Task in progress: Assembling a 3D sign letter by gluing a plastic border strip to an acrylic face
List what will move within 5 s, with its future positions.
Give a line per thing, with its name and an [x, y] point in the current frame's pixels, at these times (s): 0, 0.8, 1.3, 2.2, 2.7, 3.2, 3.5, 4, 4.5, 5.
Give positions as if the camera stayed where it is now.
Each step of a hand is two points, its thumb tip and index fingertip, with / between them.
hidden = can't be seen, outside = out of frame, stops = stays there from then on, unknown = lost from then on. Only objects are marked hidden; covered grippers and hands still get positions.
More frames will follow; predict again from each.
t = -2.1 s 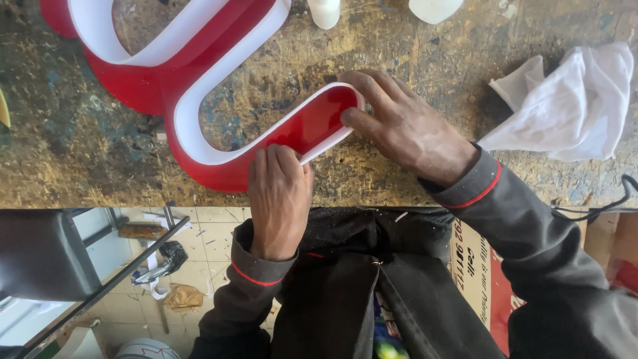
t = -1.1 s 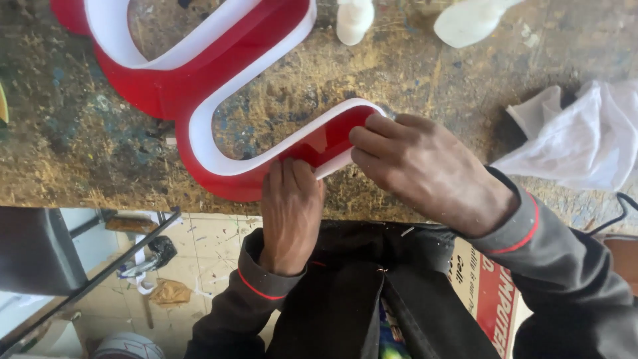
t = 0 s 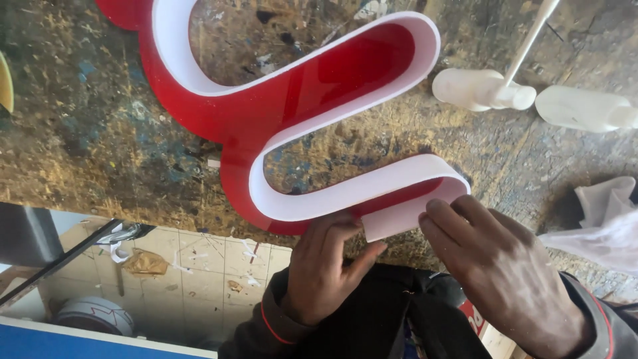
glue squeeze bottle with pointed tip: [583, 108] [583, 108] [583, 108] [482, 202] [415, 215] [419, 210] [436, 207] [609, 118] [601, 102] [601, 102]
white spray bottle with long nozzle arm: [478, 90] [478, 90] [478, 90] [478, 90] [478, 90] [478, 90] [478, 90] [478, 90] [478, 90] [507, 217]
left hand: [383, 246]/[358, 229] [374, 243]/[359, 244] [375, 239]/[357, 244] [375, 243]/[356, 245] [374, 243]/[354, 243] [375, 242]/[355, 244] [377, 242]/[355, 245] [377, 248]/[354, 252] [375, 251]/[361, 253] [375, 249]/[360, 249]
right hand: [444, 228]/[435, 226] [455, 229]/[427, 225] [435, 132]/[515, 57] [452, 216]/[471, 183] [392, 218]/[403, 193] [397, 215]/[408, 189] [410, 207]/[424, 181] [597, 137]/[602, 99] [553, 168]/[567, 178] [516, 262]/[495, 253]

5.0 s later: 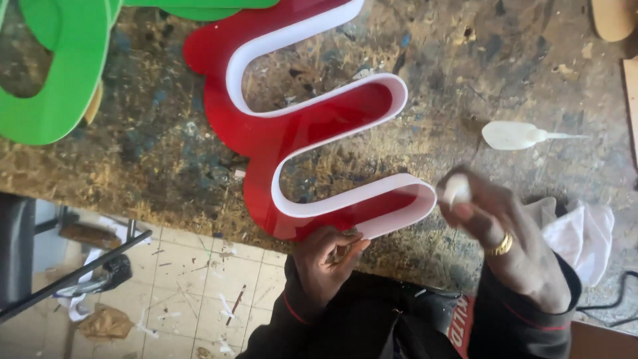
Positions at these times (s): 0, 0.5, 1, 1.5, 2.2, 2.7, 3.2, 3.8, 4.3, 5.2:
white spray bottle with long nozzle arm: [457, 191] [416, 210] [442, 203] [517, 187] [487, 182] stops
left hand: [367, 242]/[355, 243] [372, 239]/[356, 243] [369, 238]/[356, 243] [367, 243]/[363, 241] [362, 242]/[357, 231] [352, 232]/[350, 226] [352, 231]/[348, 234] [380, 289]/[353, 290] [350, 232]/[343, 232] [341, 260]/[335, 261]
right hand: [461, 207]/[454, 222] [408, 202]/[415, 217] [437, 194]/[475, 229] [489, 188]/[500, 174] [479, 210]/[525, 196] [451, 253]/[450, 248] [421, 250]/[422, 246] [420, 247]/[421, 242] stops

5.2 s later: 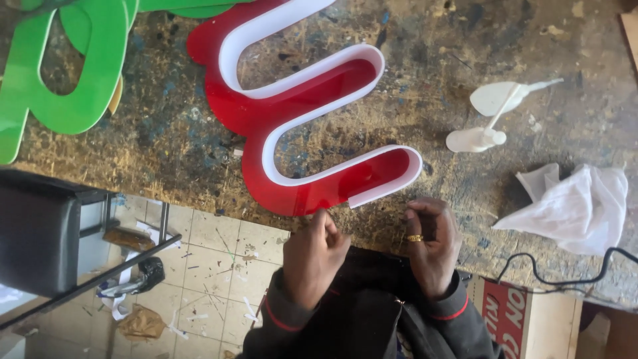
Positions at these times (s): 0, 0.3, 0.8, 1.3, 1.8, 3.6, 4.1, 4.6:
red acrylic letter m with white border strip: [294, 103] [294, 103] [285, 106] [303, 124] [310, 107] [422, 78] [407, 56] [407, 56]
white cloth rag: [570, 206] [570, 206] [570, 206] [570, 206] [570, 206] [570, 206] [570, 206] outside
glue squeeze bottle with pointed tip: [498, 98] [498, 98] [498, 98] [498, 98] [498, 98] hidden [609, 16] [623, 10]
white spray bottle with long nozzle arm: [474, 140] [474, 140] [474, 140] [474, 140] [474, 140] hidden [584, 29] [596, 42]
left hand: [338, 233]/[332, 233] [372, 247]/[342, 198] [348, 255]/[310, 217] [347, 256]/[343, 249] [322, 198]/[311, 175] [458, 212]/[471, 214] [476, 170]/[483, 173] [484, 188]/[486, 178]
right hand: [412, 210]/[412, 206] [411, 212]/[410, 208] [411, 219]/[408, 209] [477, 225]/[486, 216] [452, 166]/[546, 111] unknown

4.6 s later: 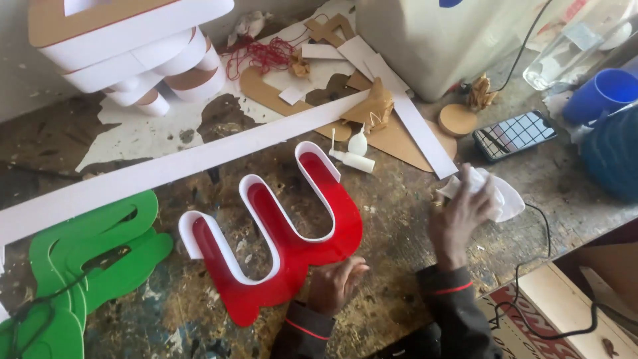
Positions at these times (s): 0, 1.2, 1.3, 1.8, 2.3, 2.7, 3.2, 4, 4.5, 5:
white cloth rag: [483, 194] [296, 153] [294, 149] [333, 188] [318, 166] [331, 166] [317, 155] [322, 171] [362, 225] [346, 181]
left hand: [368, 268]/[364, 262] [327, 190]/[302, 167] [328, 190]/[301, 167] [317, 192]/[300, 168] [320, 185]/[303, 171] [324, 187]/[306, 174] [323, 198]/[307, 170] [319, 187]/[303, 166] [318, 186]/[304, 170] [320, 188]/[315, 178]
right hand: [440, 195]/[461, 168] [302, 160]/[297, 146] [298, 155]/[297, 142] [334, 199]/[327, 195] [321, 173]/[321, 160] [321, 183]/[307, 173] [311, 169]/[298, 156] [325, 183]/[314, 167] [365, 214]/[361, 207] [296, 144]/[294, 149]

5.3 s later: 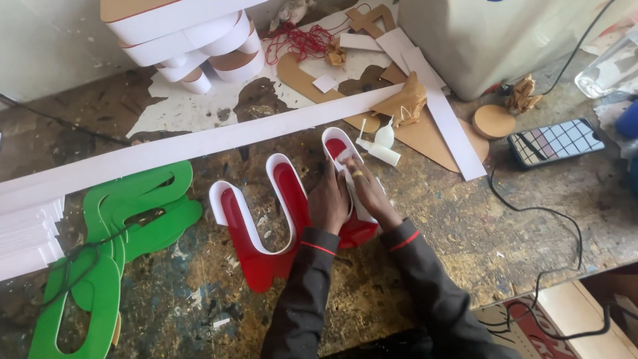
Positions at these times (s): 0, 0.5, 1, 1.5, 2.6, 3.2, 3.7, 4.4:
white cloth rag: [357, 189] [358, 299] [365, 190] [382, 250] [335, 264] [313, 309] [343, 332] [357, 300]
left hand: [342, 175]/[329, 159] [343, 172]/[331, 160] [338, 181]/[335, 179] [333, 174]/[323, 159] [325, 283]/[315, 262] [286, 322]/[285, 325] [216, 349]/[227, 326] [261, 294]/[245, 291]
right hand: [352, 169]/[338, 158] [370, 265]/[362, 245] [347, 177]/[337, 168] [367, 254]/[360, 251] [377, 287]/[373, 272] [391, 355]/[382, 350] [485, 282]/[469, 308] [417, 282]/[422, 279]

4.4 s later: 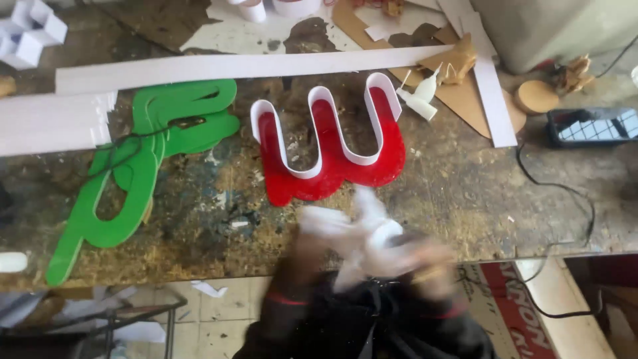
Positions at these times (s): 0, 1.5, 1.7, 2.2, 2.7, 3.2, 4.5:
white cloth rag: [357, 234] [362, 233] [430, 162] [376, 81] [379, 116] [371, 187] [385, 152]
left hand: [274, 196]/[262, 188] [337, 216]/[338, 209] [354, 177]/[354, 169] [376, 146]/[371, 140] [376, 143]/[368, 127] [374, 143]/[368, 129] [353, 150]/[356, 148]
right hand: [415, 240]/[420, 238] [367, 261]/[366, 207] [426, 187]/[440, 154] [358, 80]/[359, 76] [387, 109]/[377, 101] [374, 185]/[382, 173] [383, 148]/[393, 132]

